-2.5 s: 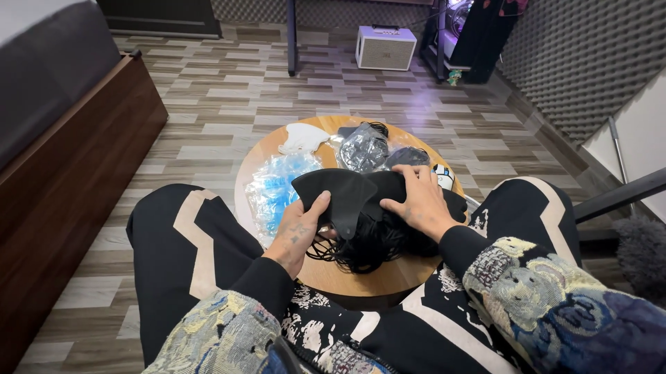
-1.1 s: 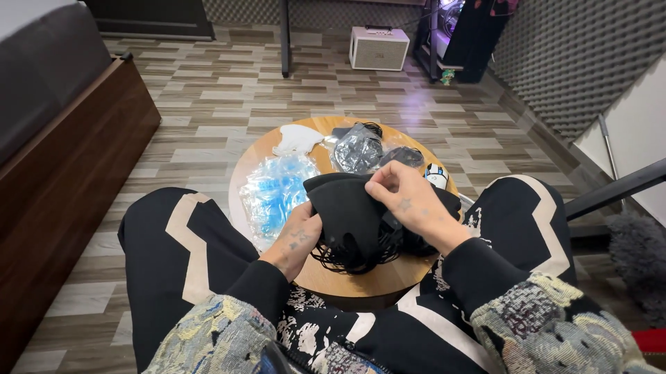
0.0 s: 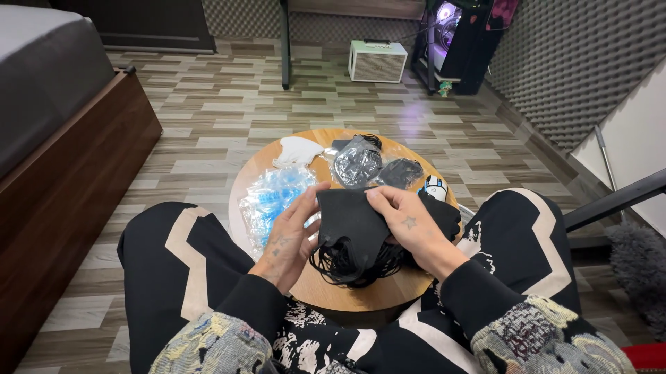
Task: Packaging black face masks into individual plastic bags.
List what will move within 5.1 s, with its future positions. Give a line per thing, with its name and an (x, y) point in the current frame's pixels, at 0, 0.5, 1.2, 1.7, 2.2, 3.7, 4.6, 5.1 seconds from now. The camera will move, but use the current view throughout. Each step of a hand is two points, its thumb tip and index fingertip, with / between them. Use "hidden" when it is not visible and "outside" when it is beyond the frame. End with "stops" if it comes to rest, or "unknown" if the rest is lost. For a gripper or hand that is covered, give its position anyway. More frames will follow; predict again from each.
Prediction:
stack of black face masks: (350, 220) (321, 208) (322, 205) (324, 212) (331, 213) (295, 201) (317, 209) (314, 207)
black face mask: hidden (377, 211) (396, 191) (350, 226) (339, 219) hidden hidden hidden
black face mask: hidden hidden hidden hidden hidden (366, 211) (384, 197) (334, 214)
left hand: (315, 186)/(330, 185) (316, 203)/(319, 219) (315, 199)/(320, 213) (321, 216)/(323, 215) (296, 178)/(325, 188) (293, 198)/(295, 210) (310, 203)/(314, 218) (311, 206)/(315, 214)
right hand: (373, 192)/(362, 203) (384, 196)/(387, 187) (417, 166)/(419, 163) (376, 211)/(374, 204) (360, 195)/(366, 189) (381, 187)/(386, 177) (409, 178)/(409, 175) (360, 192)/(365, 188)

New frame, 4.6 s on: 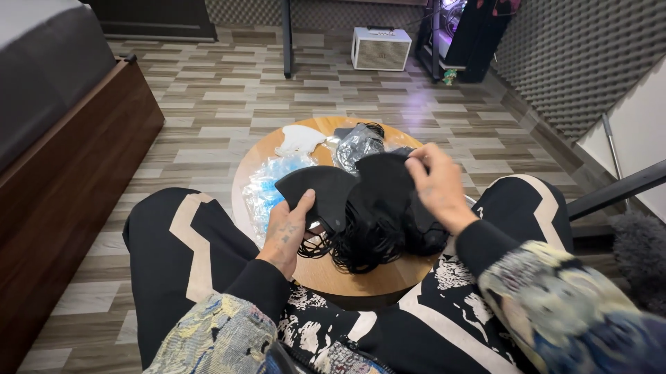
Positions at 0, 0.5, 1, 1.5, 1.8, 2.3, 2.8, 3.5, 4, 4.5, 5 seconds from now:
stack of black face masks: (318, 193) (315, 191) (333, 196) (343, 199) (345, 199) (345, 200) (319, 193) (325, 195) (322, 190) (339, 201) (352, 207)
black face mask: (386, 182) (336, 198) (338, 200) hidden hidden hidden hidden hidden hidden hidden hidden
black face mask: hidden hidden hidden hidden hidden hidden (377, 198) (386, 185) (346, 209) (346, 207) hidden
left hand: (312, 187)/(316, 202) (313, 190)/(316, 199) (301, 162)/(324, 177) (307, 168)/(318, 163) (305, 171)/(318, 161) (338, 192)/(344, 205) (320, 184)/(320, 203) (327, 185)/(327, 206) (325, 191)/(324, 204) (312, 162)/(326, 188) (314, 173)/(327, 169)
right hand: (411, 163)/(411, 160) (362, 175)/(367, 172) (362, 182)/(370, 180) (365, 178)/(360, 170) (376, 168)/(360, 169) (371, 162)/(358, 168) (385, 197)/(392, 174) (410, 164)/(406, 160) (375, 184)/(373, 183) (360, 187)/(369, 179) (373, 177)/(363, 186)

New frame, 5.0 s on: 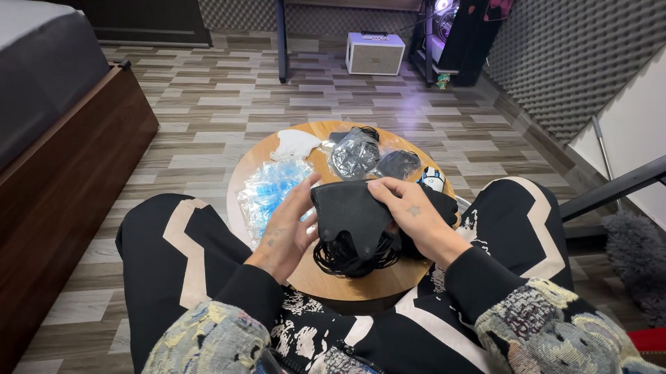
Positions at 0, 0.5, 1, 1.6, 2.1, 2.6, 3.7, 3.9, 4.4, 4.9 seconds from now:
stack of black face masks: (350, 213) (347, 214) (314, 196) (319, 196) (314, 193) (327, 201) (347, 216) (347, 216) (336, 206) (319, 201)
black face mask: hidden hidden (371, 206) (377, 204) (406, 186) (343, 213) hidden hidden hidden hidden
left hand: (312, 180)/(325, 176) (305, 180)/(323, 179) (307, 194)/(310, 207) (312, 195)/(316, 205) (306, 192)/(312, 205) (327, 198)/(332, 208) (312, 185)/(320, 180) (311, 186)/(322, 184) (328, 202)/(326, 216) (318, 198)/(315, 212)
right hand: (371, 183)/(361, 192) (364, 186)/(355, 199) (377, 176)/(378, 176) (381, 196)/(390, 185) (423, 174)/(415, 171) (360, 194)/(365, 190) (365, 191)/(355, 197) (362, 193)/(353, 199) (366, 176)/(364, 175) (378, 202)/(386, 181)

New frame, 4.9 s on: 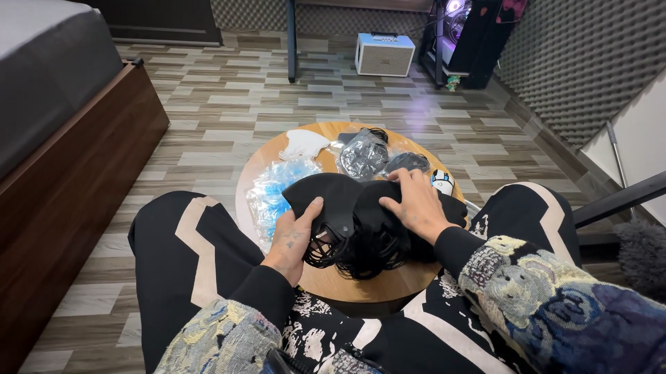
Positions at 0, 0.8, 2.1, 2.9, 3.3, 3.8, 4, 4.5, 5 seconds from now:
stack of black face masks: (326, 201) (328, 200) (348, 206) (350, 213) (345, 205) (322, 199) (323, 200) (321, 195) (336, 203)
black face mask: (379, 205) (389, 193) (355, 217) hidden hidden hidden hidden hidden hidden
black face mask: hidden hidden hidden hidden hidden (377, 205) (379, 204) (418, 193) (348, 212)
left hand: (325, 197)/(321, 211) (327, 195)/(324, 208) (338, 196)/(347, 211) (312, 175)/(331, 175) (338, 204)/(336, 216) (323, 194)/(319, 207) (324, 195)/(319, 207) (321, 193)/(318, 204) (342, 210)/(341, 217)
right hand: (384, 202)/(392, 182) (406, 175)/(407, 173) (360, 185)/(365, 174) (365, 184)/(357, 189) (365, 172)/(359, 179) (375, 204)/(383, 181) (381, 198)/(391, 182) (425, 169)/(425, 167) (351, 186)/(358, 184)

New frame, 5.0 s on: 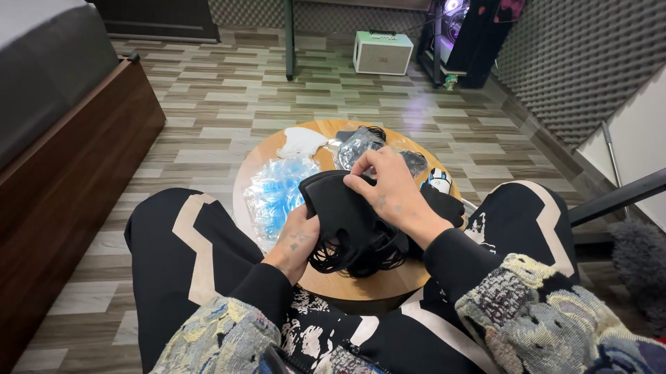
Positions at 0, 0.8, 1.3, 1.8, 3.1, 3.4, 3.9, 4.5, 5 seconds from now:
stack of black face masks: (333, 199) (350, 209) (354, 214) (349, 212) (321, 196) (320, 194) (330, 199) (335, 201) (348, 209)
black face mask: hidden hidden hidden hidden (385, 183) (393, 192) (342, 207) (343, 206) hidden
left hand: (340, 206)/(339, 213) (334, 185)/(347, 201) (322, 184)/(332, 179) (346, 208)/(346, 224) (318, 195)/(315, 208) (318, 194)/(315, 206) (335, 204)/(334, 214) (336, 198)/(337, 213) (332, 189)/(340, 212)
right hand: (348, 182)/(355, 180) (363, 173)/(360, 185) (368, 186)/(362, 204) (357, 176)/(354, 188) (411, 163)/(405, 160) (416, 167)/(408, 169) (357, 184)/(365, 181) (360, 183)/(366, 185) (363, 179)/(357, 179)

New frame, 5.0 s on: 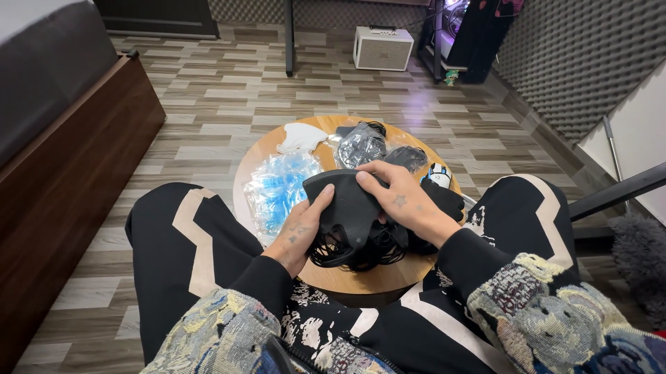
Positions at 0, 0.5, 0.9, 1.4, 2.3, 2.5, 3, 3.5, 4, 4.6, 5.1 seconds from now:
stack of black face masks: (347, 203) (346, 204) (345, 197) (315, 186) (318, 187) (315, 186) (325, 189) (337, 194) (352, 198) (353, 204) (351, 185)
black face mask: hidden hidden hidden (371, 196) (384, 177) (409, 160) (338, 200) (346, 204) hidden hidden hidden
left hand: (331, 182)/(339, 205) (311, 174)/(320, 171) (325, 175)/(333, 189) (312, 183)/(311, 198) (314, 184)/(314, 201) (310, 182)/(309, 198) (328, 187)/(321, 191) (327, 182)/(334, 198) (318, 171)/(327, 161) (314, 167)/(333, 166) (345, 189)/(342, 190)
right hand: (362, 172)/(356, 172) (367, 173)/(354, 183) (363, 163)/(352, 167) (373, 188)/(382, 170) (402, 159)/(398, 156) (428, 145)/(422, 139) (352, 179)/(361, 174) (357, 165)/(356, 166) (373, 175)/(363, 184) (371, 176)/(362, 187) (375, 168)/(371, 173)

